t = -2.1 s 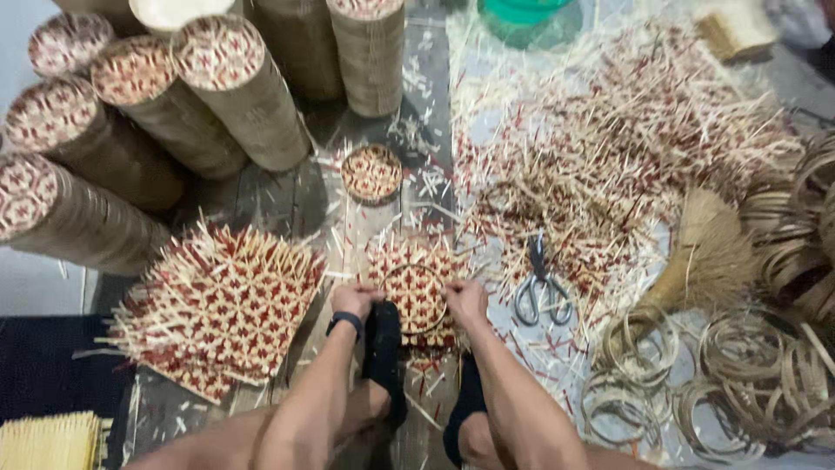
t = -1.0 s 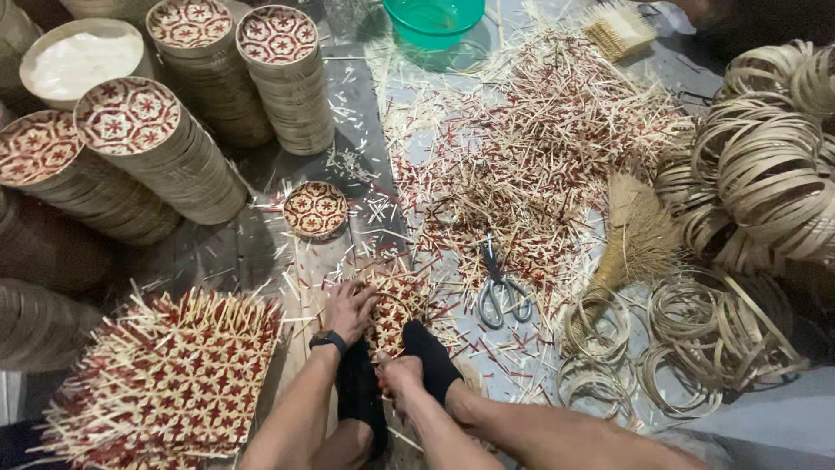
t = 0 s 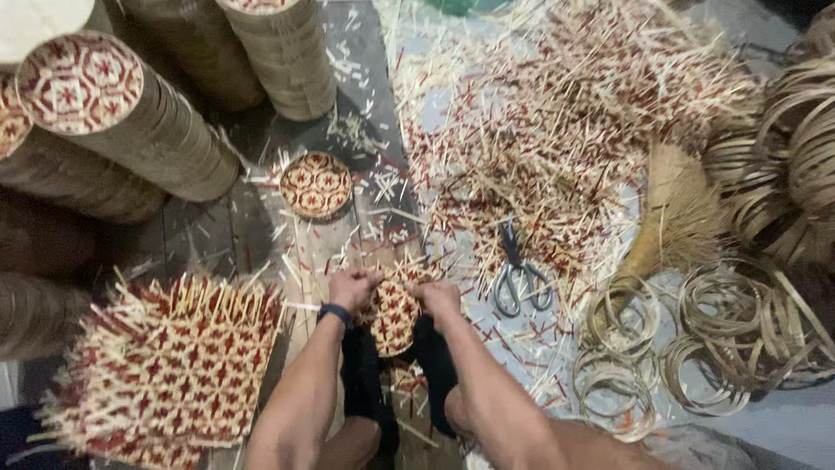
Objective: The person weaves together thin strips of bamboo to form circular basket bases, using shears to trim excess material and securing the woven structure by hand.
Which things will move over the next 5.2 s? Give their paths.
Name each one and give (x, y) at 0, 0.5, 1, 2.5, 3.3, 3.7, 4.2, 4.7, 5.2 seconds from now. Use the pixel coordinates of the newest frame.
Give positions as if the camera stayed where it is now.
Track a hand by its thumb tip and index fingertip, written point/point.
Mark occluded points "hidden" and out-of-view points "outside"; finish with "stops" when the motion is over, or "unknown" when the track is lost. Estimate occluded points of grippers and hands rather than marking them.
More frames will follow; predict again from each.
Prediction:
metal shears: (518, 274) (518, 274) (518, 274) (521, 316) (464, 299) (456, 296) (449, 297) (449, 294) (444, 290)
left hand: (380, 275)/(371, 279) (351, 304)/(343, 302) (349, 305)/(346, 309) (411, 331)/(401, 292) (411, 321)/(400, 286) (409, 316)/(384, 288) (417, 315)/(389, 285) (411, 325)/(403, 289) (413, 321)/(388, 284)
right hand: (407, 286)/(416, 291) (357, 285)/(372, 285) (356, 279)/(371, 278) (506, 338)/(525, 338) (471, 306)/(487, 294) (471, 297)/(480, 285) (470, 302)/(476, 286) (457, 299)/(465, 282) (457, 302)/(476, 290)

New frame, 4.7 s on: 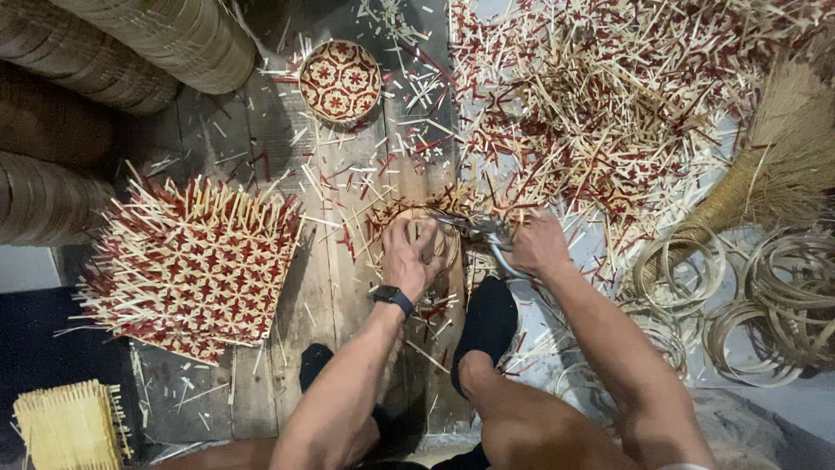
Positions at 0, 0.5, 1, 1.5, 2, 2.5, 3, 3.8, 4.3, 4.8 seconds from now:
red and cream woven bamboo piece: (420, 239) (419, 241) (417, 246) (420, 246) (419, 244) (418, 247) (424, 255) stops
round wooden mold: (420, 239) (422, 240) (417, 244) (420, 248) (421, 244) (417, 246) (422, 255) stops
metal shears: (485, 236) (479, 230) (471, 234) (474, 233) (476, 235) (493, 236) (560, 210) (561, 220) stops
left hand: (437, 264)/(434, 224) (440, 260)/(418, 216) (431, 264)/(433, 224) (434, 265)/(431, 225) (434, 270)/(426, 226) (429, 277)/(437, 239) (412, 223)/(397, 218) (397, 237)/(391, 233) (399, 251)/(395, 250) (404, 267)/(409, 264)
right hand: (493, 242)/(505, 224) (493, 245)/(517, 234) (489, 242)/(509, 232) (494, 245)/(512, 232) (491, 245)/(513, 233) (510, 242)/(525, 234) (540, 238)/(577, 223) (461, 257)/(465, 255) (461, 256)/(460, 261) (454, 264)/(453, 273)

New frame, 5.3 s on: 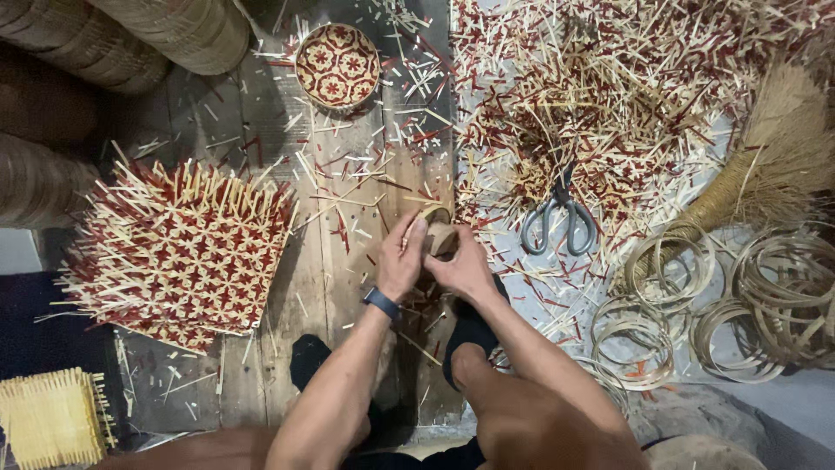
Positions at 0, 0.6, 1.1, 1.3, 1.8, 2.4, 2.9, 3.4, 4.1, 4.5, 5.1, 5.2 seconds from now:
red and cream woven bamboo piece: (425, 227) (410, 238) (368, 216) (376, 211) (407, 209) (429, 224) (431, 229) (433, 231) (436, 242) (433, 236) (334, 45) (334, 50)
round wooden mold: (438, 238) (432, 247) (425, 233) (437, 245) (427, 263) hidden hidden hidden hidden hidden (423, 239) (423, 239)
left hand: (419, 223)/(419, 212) (394, 217)/(400, 214) (313, 205)/(334, 199) (331, 214)/(335, 204) (373, 238)/(372, 224) (409, 260)/(400, 252) (410, 260)/(396, 250) (410, 281)/(430, 258) (410, 291)/(430, 268) (406, 279)/(426, 260) (337, 100)/(345, 86) (338, 102)/(346, 86)
right hand: (424, 255)/(450, 229) (430, 256)/(445, 238) (433, 256)/(441, 218) (464, 265)/(468, 234) (445, 255)/(442, 247) (449, 255)/(456, 256) (455, 251)/(465, 248) (472, 242)/(480, 237) (460, 207)/(465, 201) (506, 193)/(511, 187) (475, 272)/(475, 264) (474, 271)/(474, 263)

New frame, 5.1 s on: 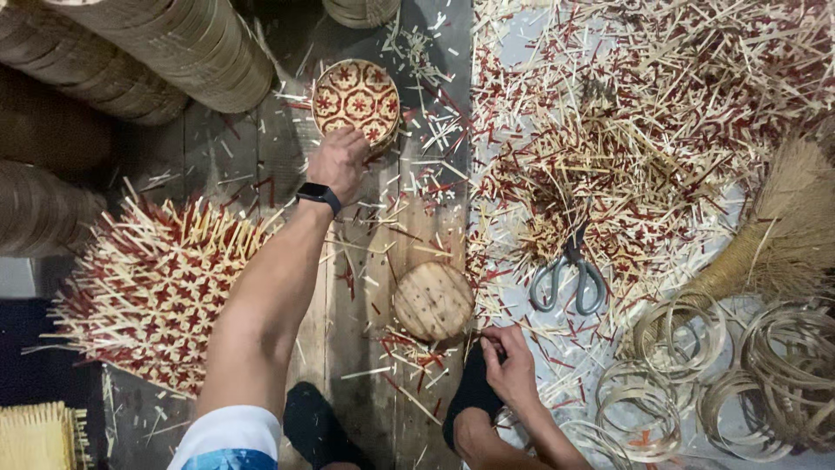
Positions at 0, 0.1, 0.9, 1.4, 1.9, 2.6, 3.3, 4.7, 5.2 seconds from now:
round wooden mold: (433, 302) (433, 302) (433, 298) (410, 291) (410, 291) (410, 291) hidden hidden hidden
red and cream woven bamboo piece: (170, 294) (170, 294) (170, 294) (170, 294) (172, 277) (294, 235) (425, 279) (434, 278) (437, 254)
thin bamboo ring: hidden hidden hidden hidden hidden hidden hidden (720, 365) outside
left hand: (355, 156)/(364, 142) (356, 157)/(365, 142) (313, 245)/(267, 200) (264, 323)/(206, 286) (259, 323)/(202, 292) (317, 334)/(326, 309) (380, 290)/(367, 279) (423, 340)/(444, 296) (527, 404)/(532, 379)
right hand: (485, 341)/(485, 332) (484, 340)/(485, 331) (468, 310)/(465, 307) (451, 311)/(443, 311) (444, 315)/(440, 316) (488, 297)/(465, 293) (468, 301)/(474, 290) (716, 354)/(717, 346) (596, 448)/(608, 427)

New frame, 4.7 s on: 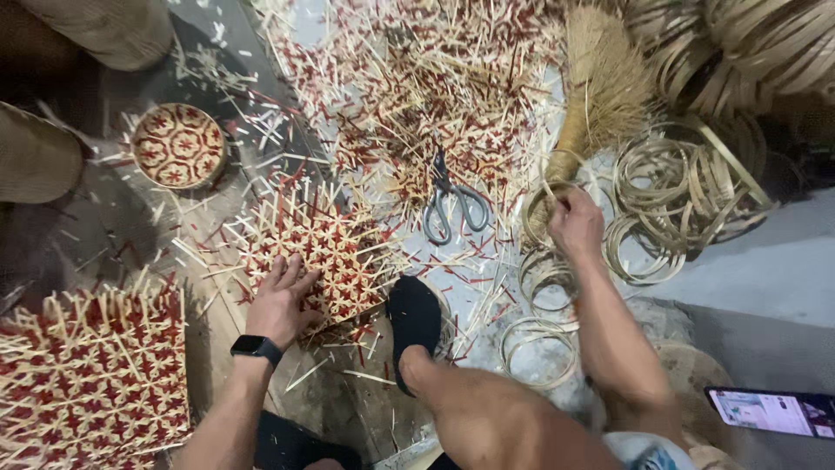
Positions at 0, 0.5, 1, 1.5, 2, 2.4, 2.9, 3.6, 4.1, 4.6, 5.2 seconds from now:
red and cream woven bamboo piece: (313, 258) (295, 249) stops
thin bamboo ring: (558, 213) (374, 336) (296, 310) (231, 289) (231, 304) (257, 348) (243, 291) (283, 257) (293, 258) stops
left hand: (316, 314)/(315, 267) (295, 291)/(309, 274) (141, 294)/(195, 355) (130, 284)/(153, 288) (141, 285)/(155, 299) (207, 286)/(213, 303) (166, 280)/(189, 298) (236, 271)/(233, 268) (256, 273)/(247, 271) stops
right hand: (551, 206)/(551, 200) (336, 291)/(338, 271) (211, 372)/(209, 361) (294, 235)/(286, 253) (271, 237)/(283, 273) (238, 286)/(295, 296) (267, 235)/(296, 265) (319, 236)/(325, 230) (326, 238)/(330, 230) stops

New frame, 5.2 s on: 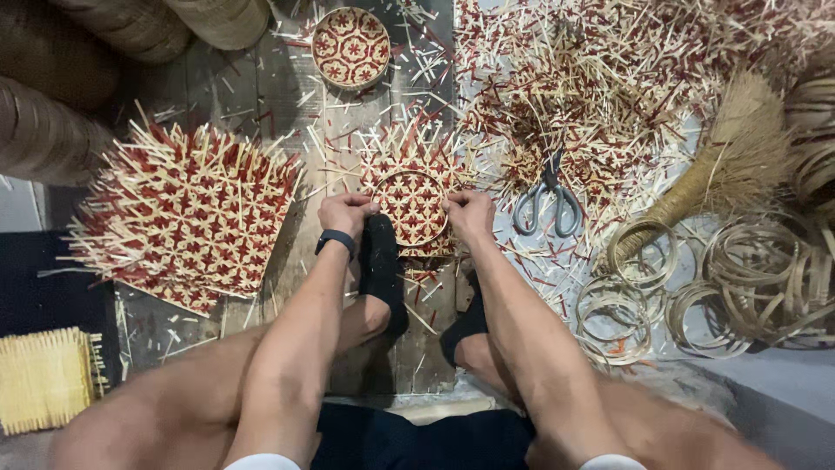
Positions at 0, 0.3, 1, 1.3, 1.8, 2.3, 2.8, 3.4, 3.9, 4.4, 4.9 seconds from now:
round wooden mold: hidden hidden hidden hidden hidden hidden hidden hidden hidden (422, 210) (406, 201)
red and cream woven bamboo piece: (410, 198) (410, 198) (429, 193) (425, 192) (420, 199) (414, 212) (403, 207) (401, 210) (410, 200) (427, 205) (410, 199)
thin bamboo ring: (410, 209) (409, 213) (426, 202) (422, 202) (420, 207) (414, 210) (404, 210) (401, 211) (409, 204) hidden hidden
left hand: (374, 207)/(366, 202) (374, 209)/(366, 202) (420, 168)/(418, 163) (417, 162)/(413, 162) (419, 164)/(410, 169) (396, 168)/(380, 159) (375, 189)/(374, 194) (370, 201)/(365, 207) (381, 202)/(374, 196) (413, 239)/(423, 224) (424, 221)/(402, 178)
right hand: (446, 202)/(451, 198) (445, 203)/(451, 199) (413, 238)/(415, 252) (446, 198)/(447, 206) (449, 180)/(454, 189) (403, 162)/(414, 162) (385, 168)/(413, 177) (368, 182)/(382, 177) (427, 155)/(434, 142) (554, 230)/(576, 215) (535, 227)/(537, 224)

